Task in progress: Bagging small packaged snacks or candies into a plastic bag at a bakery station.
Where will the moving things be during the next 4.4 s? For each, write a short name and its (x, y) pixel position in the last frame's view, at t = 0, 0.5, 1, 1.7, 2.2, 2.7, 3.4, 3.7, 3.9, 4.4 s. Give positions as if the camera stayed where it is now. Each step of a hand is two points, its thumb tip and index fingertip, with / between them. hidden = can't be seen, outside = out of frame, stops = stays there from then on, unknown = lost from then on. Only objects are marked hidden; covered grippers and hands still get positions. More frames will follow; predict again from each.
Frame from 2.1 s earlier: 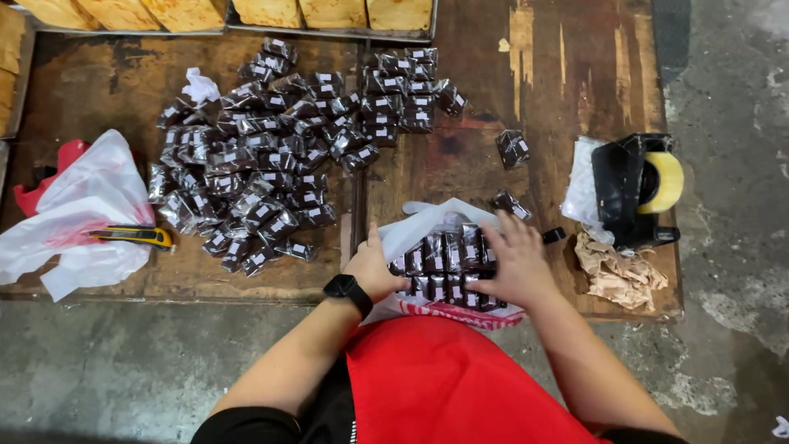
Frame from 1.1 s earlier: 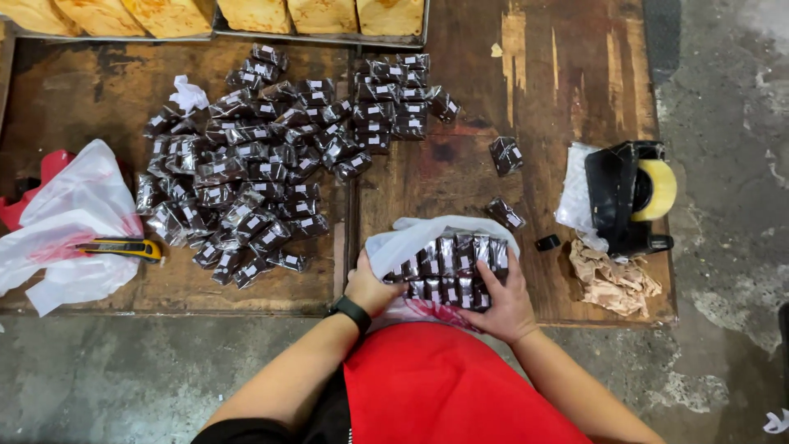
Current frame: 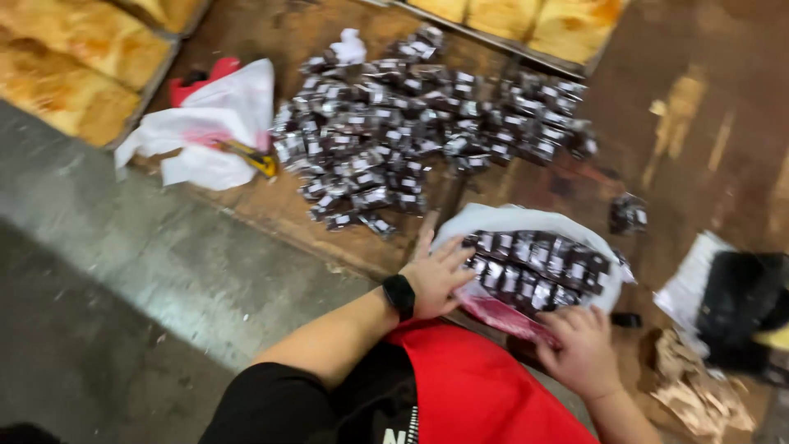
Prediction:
white plastic bag of wrapped snacks: (528, 269) (514, 262) (514, 262) (514, 262) (514, 262) (514, 262) (514, 262) (514, 262) (514, 262) (508, 259)
handful of dark wrapped snacks: hidden (348, 186) (394, 172) (535, 292) (514, 284) (508, 284) (520, 291) (516, 287) (512, 287) (518, 288)
handful of dark wrapped snacks: hidden (329, 208) (381, 203) (398, 233) (482, 273) (465, 270) (477, 278) (475, 274) (469, 274) (477, 275)
left hand: (452, 296)/(465, 275) (323, 225)/(309, 177) (367, 238)/(384, 221) (394, 245)/(410, 216) (484, 280)/(471, 257) (460, 298)/(453, 239) (472, 305)/(459, 229) (470, 303)/(454, 228) (465, 301)/(452, 225) (348, 179)/(358, 150)
right hand: (540, 338)/(542, 317) (362, 196)/(320, 171) (388, 194)/(391, 150) (513, 304)/(562, 287) (486, 293)/(543, 272) (488, 311)/(518, 270) (506, 314)/(555, 273) (512, 320)/(551, 274) (516, 320)/(550, 270) (429, 227)/(429, 205)

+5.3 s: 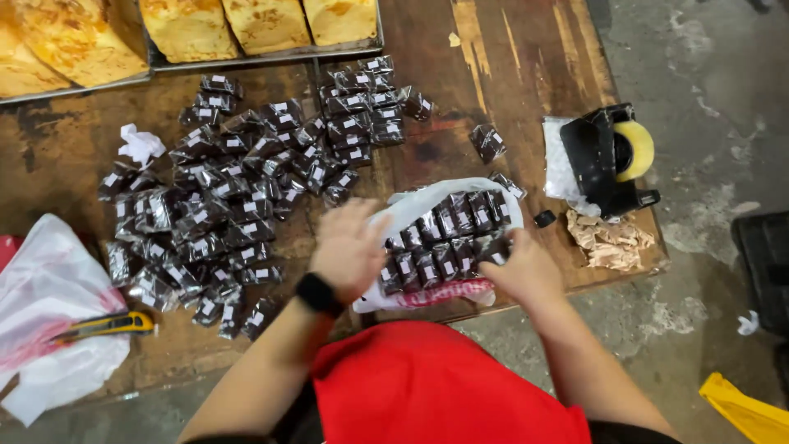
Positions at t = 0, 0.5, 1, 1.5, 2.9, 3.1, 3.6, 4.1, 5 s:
pair of dark wrapped snacks: (385, 269) (393, 270) (390, 273) (389, 270) (395, 272) (394, 271) (400, 263) stops
left hand: (383, 252)/(385, 215) (390, 297)/(376, 259) (405, 298)/(367, 259) (388, 284)/(366, 270) (390, 277)/(376, 278) (393, 278)/(377, 280) (423, 291)/(427, 270) (452, 296)/(460, 260) (480, 284)/(504, 252)
right hand: (483, 265)/(512, 233) (493, 275)/(499, 236) (487, 275)/(494, 238) (489, 272)/(498, 233) (490, 273)/(494, 235) (490, 272)/(494, 234) (494, 273)/(498, 237) (501, 271)/(502, 239) (523, 237)/(526, 208)

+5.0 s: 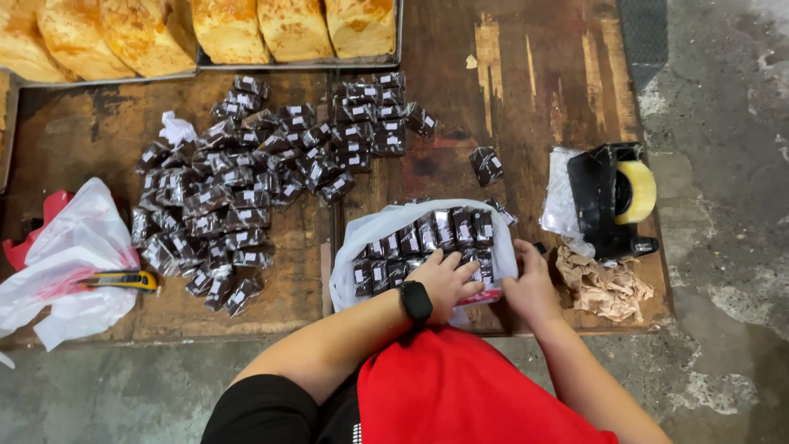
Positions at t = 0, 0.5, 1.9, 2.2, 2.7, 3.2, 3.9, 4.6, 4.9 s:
white plastic bag of wrapped snacks: (425, 255) (424, 250) (423, 251) (423, 252) (423, 254) (418, 259) (414, 262) (405, 254) (405, 254)
small black cap: (540, 248) hidden hidden (522, 327) hidden hidden hidden hidden hidden
stack of dark wrapped snacks: hidden hidden hidden hidden hidden hidden hidden (175, 216) (207, 214)
left hand: (448, 311)/(481, 284) (479, 277)/(491, 237) (484, 284)/(488, 253) (463, 262)/(478, 226) (480, 281)/(489, 244) (369, 246)/(334, 234) (367, 234)/(361, 223) (183, 240)/(158, 198) (189, 237)/(176, 194)
right hand: (510, 273)/(519, 244) (501, 222)/(507, 199) (501, 246)/(508, 241) (490, 215)/(493, 208) (495, 215)/(493, 209) (467, 231)/(476, 199) (398, 275)/(399, 228) (195, 216)/(168, 189) (222, 230)/(216, 205)

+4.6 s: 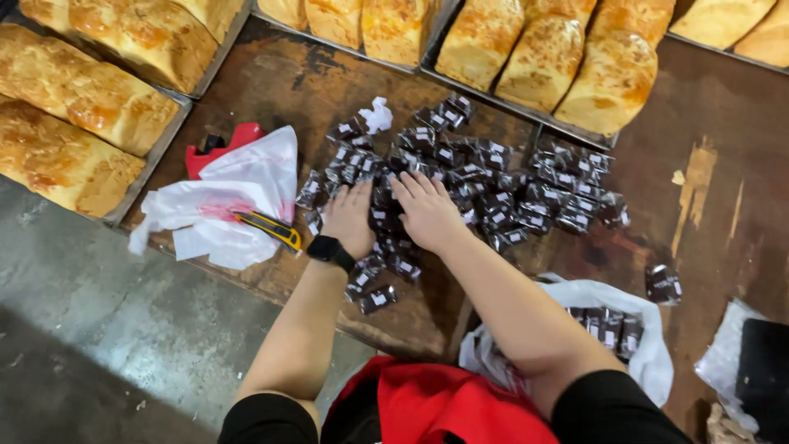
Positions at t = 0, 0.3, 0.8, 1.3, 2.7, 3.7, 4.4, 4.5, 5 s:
white plastic bag of wrapped snacks: (586, 339) (586, 339) (586, 339) (586, 339) (569, 345) (583, 353) stops
stack of dark wrapped snacks: (386, 207) (409, 216) (414, 217) (467, 241) (557, 328) (590, 330) (593, 334) stops
stack of dark wrapped snacks: hidden (380, 208) (389, 207) (428, 223) (517, 303) (537, 311) (540, 314) (535, 311) (541, 313)
left hand: (365, 226)/(366, 179) (369, 226)/(380, 182) (379, 221)/(391, 184) (427, 242)/(426, 202) (508, 303)/(521, 277) (529, 348)/(519, 274) (538, 351)/(525, 276) (525, 348)/(520, 272) (537, 349)/(521, 273)
right hand: (402, 215)/(394, 181) (415, 238)/(421, 212) (409, 251)/(413, 199) (458, 260)/(478, 226) (536, 347)/(554, 298) (570, 361)/(605, 291) (574, 359)/(602, 311) (575, 359)/(613, 300) (586, 369)/(623, 296)

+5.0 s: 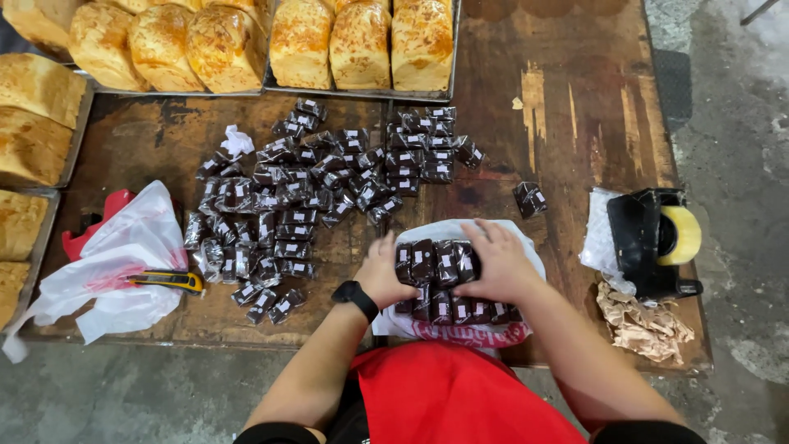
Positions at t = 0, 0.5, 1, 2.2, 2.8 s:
stack of dark wrapped snacks: (414, 261) (426, 257) (429, 259) stops
left hand: (418, 294)/(389, 235) (423, 288)/(412, 223) (418, 278)/(424, 237) (428, 278)/(417, 232) (428, 289)/(414, 224)
right hand: (457, 294)/(463, 221) (476, 287)/(479, 232) (475, 291)/(478, 234) (479, 284)/(481, 232) (473, 287)/(480, 231)

